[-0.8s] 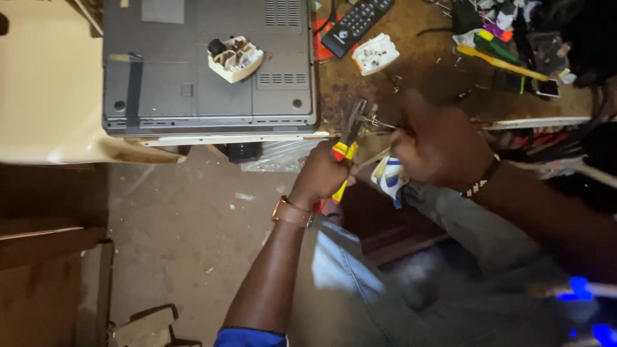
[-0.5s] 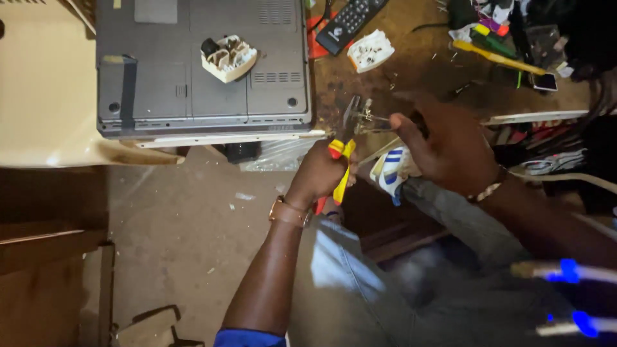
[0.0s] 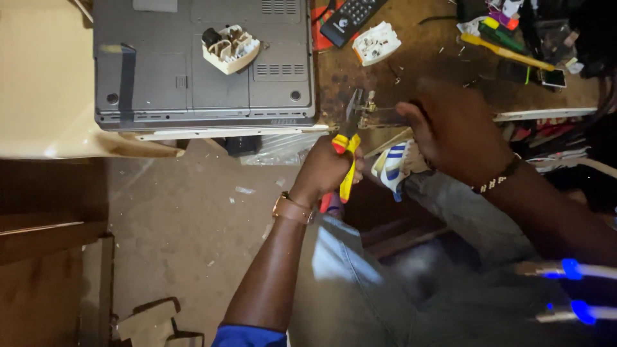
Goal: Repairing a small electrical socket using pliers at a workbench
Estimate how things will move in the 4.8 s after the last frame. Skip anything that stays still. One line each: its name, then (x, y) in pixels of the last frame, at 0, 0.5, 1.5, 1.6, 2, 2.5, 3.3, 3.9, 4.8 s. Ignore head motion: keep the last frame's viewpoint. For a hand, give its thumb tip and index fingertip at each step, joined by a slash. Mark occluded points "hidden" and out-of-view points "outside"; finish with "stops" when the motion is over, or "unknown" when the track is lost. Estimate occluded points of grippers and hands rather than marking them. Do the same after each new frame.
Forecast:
thin black-handled screwdriver: (396, 110) (396, 108) (398, 101) (399, 100) (400, 99) (395, 97) (407, 92) (405, 94) (395, 96)
right hand: (400, 110)/(418, 116) (403, 103)/(399, 105) (396, 100)/(402, 86) (395, 99)/(388, 93) (371, 126)/(381, 89) (399, 99)/(402, 79) (382, 90)/(411, 106) (393, 90)/(398, 111) (387, 105)/(392, 104)

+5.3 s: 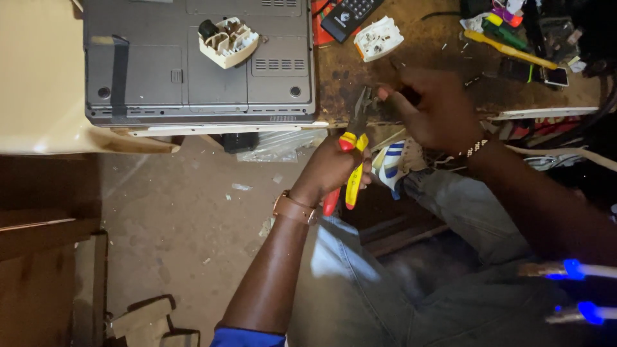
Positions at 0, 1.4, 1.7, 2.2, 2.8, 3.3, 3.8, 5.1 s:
red and yellow pliers: (353, 144) (353, 142) (351, 140) (352, 142) (354, 142) (353, 141) (349, 145) (422, 44)
thin black-handled screwdriver: (407, 92) (407, 88) (397, 83) (399, 84) (394, 77) (395, 78) (398, 78) hidden
small metal fuse and terminal piece: (375, 99) (373, 96) (367, 94) (362, 91) (366, 94) stops
left hand: (363, 156)/(374, 150) (360, 152)/(372, 147) (362, 160)/(370, 153) (359, 161)/(370, 157) (360, 160)/(372, 155) (358, 164)/(373, 156) (353, 167)/(367, 162) (361, 134)/(368, 128)
right hand: (383, 91)/(382, 97) (383, 85)/(403, 97) (377, 85)/(392, 91) (371, 82)/(376, 81) (387, 87)/(392, 89) (381, 84)/(383, 77) (385, 85)/(377, 70) (448, 71)/(447, 64)

